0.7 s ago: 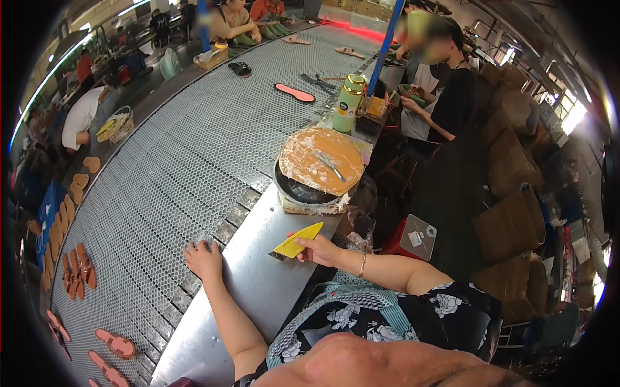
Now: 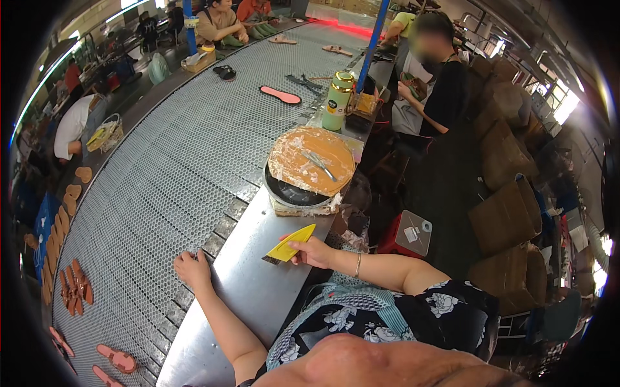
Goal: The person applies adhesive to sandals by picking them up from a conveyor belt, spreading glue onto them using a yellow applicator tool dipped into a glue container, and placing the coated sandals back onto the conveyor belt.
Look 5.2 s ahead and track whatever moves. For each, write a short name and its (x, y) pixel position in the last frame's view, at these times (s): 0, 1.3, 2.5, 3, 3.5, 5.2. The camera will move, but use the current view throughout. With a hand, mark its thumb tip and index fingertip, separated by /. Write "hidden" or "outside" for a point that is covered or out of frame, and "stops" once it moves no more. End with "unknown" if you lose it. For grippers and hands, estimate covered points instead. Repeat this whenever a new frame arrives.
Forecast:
left hand: (199, 252)/(192, 257) (202, 253)/(190, 252) (211, 247)/(196, 241) (208, 248)/(193, 243) (207, 246)/(194, 244) (205, 245)/(189, 243)

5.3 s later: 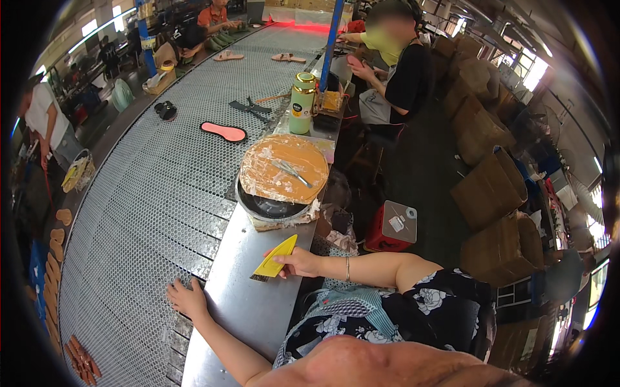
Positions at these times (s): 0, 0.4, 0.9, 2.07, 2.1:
yellow glue applicator brush: (275, 258) (275, 259) (275, 260) (247, 93) (248, 91)
right hand: (274, 258)/(265, 256) (274, 259)/(264, 257) (274, 259)/(264, 257) (247, 86)/(243, 90) (249, 84)/(245, 88)

